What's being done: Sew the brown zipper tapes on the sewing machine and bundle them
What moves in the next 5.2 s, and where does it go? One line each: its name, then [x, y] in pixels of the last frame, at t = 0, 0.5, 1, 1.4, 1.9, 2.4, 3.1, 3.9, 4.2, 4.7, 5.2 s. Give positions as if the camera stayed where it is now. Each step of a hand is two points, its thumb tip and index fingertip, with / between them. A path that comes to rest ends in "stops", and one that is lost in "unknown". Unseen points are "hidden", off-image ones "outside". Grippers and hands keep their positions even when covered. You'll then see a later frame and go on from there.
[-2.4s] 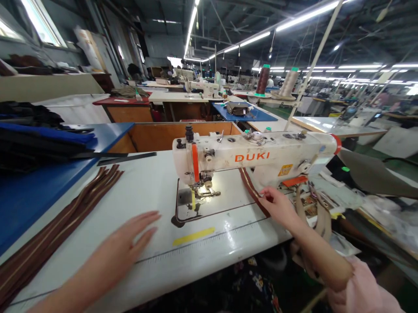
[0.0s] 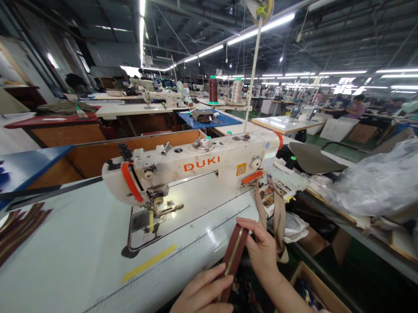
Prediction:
brown zipper tape: [230, 266] [137, 287] [128, 239] [143, 233] [146, 228] [147, 227] [144, 224] [146, 224] stops
right hand: [243, 230]/[239, 227] [185, 312]/outside [138, 265]/[144, 275] [150, 260]/[159, 259] [155, 263]/[148, 259] [155, 262]/[149, 260] [164, 277]/[152, 283] [159, 241]/[154, 237] [156, 231]/[154, 230] [154, 233]/[156, 238] [155, 234]/[156, 238]

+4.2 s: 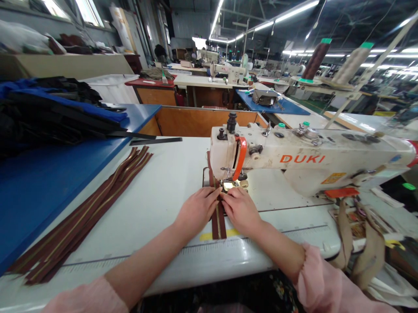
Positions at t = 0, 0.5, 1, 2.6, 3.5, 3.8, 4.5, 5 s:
brown zipper tape: [216, 190] [216, 190] [217, 191] [220, 205] [222, 206] [224, 206] [222, 197] [222, 198]
left hand: [217, 200]/[221, 191] [216, 202]/[221, 196] [216, 202]/[221, 196] [221, 200]/[223, 194] [223, 202]/[225, 195] [224, 208]/[225, 197] [222, 243]/[227, 231] [222, 242]/[229, 230]
right hand: [223, 201]/[220, 199] [222, 203]/[221, 206] [222, 203]/[221, 206] [221, 183]/[221, 182] [221, 182]/[217, 181] [226, 180]/[223, 181] [237, 235]/[229, 229] [236, 236]/[229, 229]

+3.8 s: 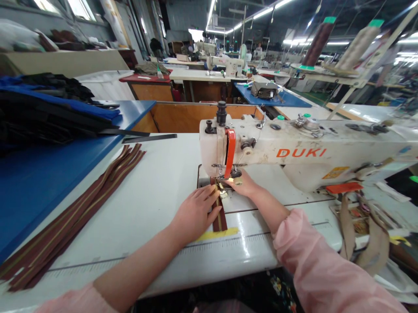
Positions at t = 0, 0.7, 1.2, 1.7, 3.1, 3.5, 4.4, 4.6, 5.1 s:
brown zipper tape: [219, 204] [217, 195] stops
left hand: [219, 207]/[220, 195] [217, 242]/[223, 230] [217, 242]/[224, 229] [219, 242]/[224, 229] [218, 246]/[227, 233] [215, 238]/[225, 229] [213, 239]/[226, 229] [213, 240]/[226, 230] [209, 240]/[225, 231]
right hand: [222, 177]/[218, 178] [232, 234]/[224, 228] [231, 235]/[224, 229] [229, 235]/[223, 230] [229, 237]/[223, 231] [231, 235]/[224, 230] [229, 233]/[223, 232] [228, 233]/[224, 230] [230, 237]/[226, 232]

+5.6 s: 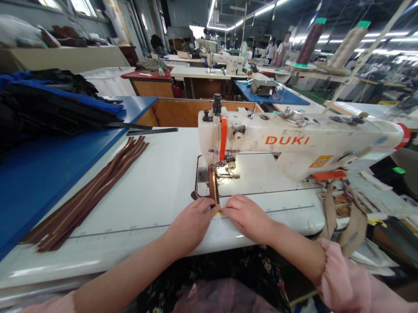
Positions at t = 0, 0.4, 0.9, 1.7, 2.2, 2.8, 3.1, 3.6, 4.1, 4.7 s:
brown zipper tape: [214, 183] [213, 183] [213, 183] [213, 183] [213, 180] [212, 173] [211, 170] [210, 167] [200, 156] [193, 164]
left hand: [208, 216]/[221, 209] [206, 220]/[219, 209] [205, 220]/[219, 211] [205, 220]/[219, 211] [206, 210]/[219, 203] [209, 192]/[217, 186] [207, 188]/[215, 183] [207, 182]/[214, 178] [203, 190]/[210, 189] [204, 200]/[206, 195]
right hand: [227, 214]/[222, 214] [219, 190]/[217, 188] [218, 192]/[219, 193] [217, 193]/[218, 192] [216, 186]/[217, 186] [218, 184]/[217, 185] [219, 183]/[217, 184] [220, 184]/[218, 186] [222, 184]/[218, 186] [223, 200]/[216, 200]

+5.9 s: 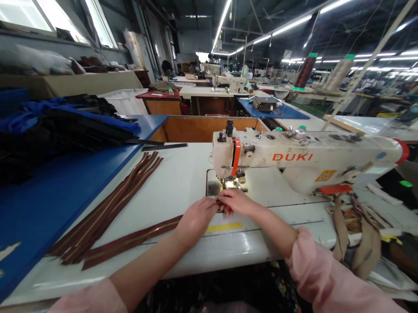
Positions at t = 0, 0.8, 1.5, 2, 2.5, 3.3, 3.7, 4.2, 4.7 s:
brown zipper tape: [157, 230] [161, 230] [160, 232] [207, 256] [220, 253] [226, 244] stops
left hand: [215, 212]/[220, 211] [216, 203]/[220, 206] [213, 209]/[220, 206] [222, 209]/[225, 213] [219, 214]/[227, 206] [222, 211]/[228, 203] [223, 207]/[227, 198] [223, 201]/[227, 196] [222, 202]/[227, 199]
right hand: [219, 197]/[214, 203] [226, 199]/[226, 203] [227, 199]/[227, 203] [227, 196]/[227, 200] [226, 194]/[227, 197] [231, 204]/[229, 207] [229, 206]/[230, 208] [229, 204]/[229, 205] [230, 204]/[229, 205]

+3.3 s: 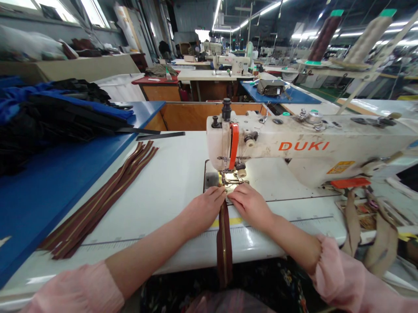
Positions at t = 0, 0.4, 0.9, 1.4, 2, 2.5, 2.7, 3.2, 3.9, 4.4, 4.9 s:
brown zipper tape: [224, 239] [226, 240] [227, 241] [226, 238] [225, 237] [228, 243] [230, 242] [232, 242] [231, 243] [227, 240] [228, 240]
left hand: [220, 205]/[226, 195] [221, 200]/[225, 191] [221, 194]/[226, 188] [220, 195]/[226, 192] [220, 194]/[225, 191] [227, 231]/[234, 221] [227, 246]/[234, 231] [230, 235]/[235, 227] [232, 239]/[235, 234] [224, 217]/[229, 213] [224, 217]/[229, 211]
right hand: [230, 198]/[228, 200] [227, 200]/[228, 202] [228, 197]/[228, 198] [229, 197]/[227, 197] [229, 195]/[227, 194] [235, 211]/[230, 214] [235, 217]/[230, 219] [235, 216]/[231, 221] [231, 220]/[227, 216] [232, 222]/[230, 219] [233, 221]/[229, 218]

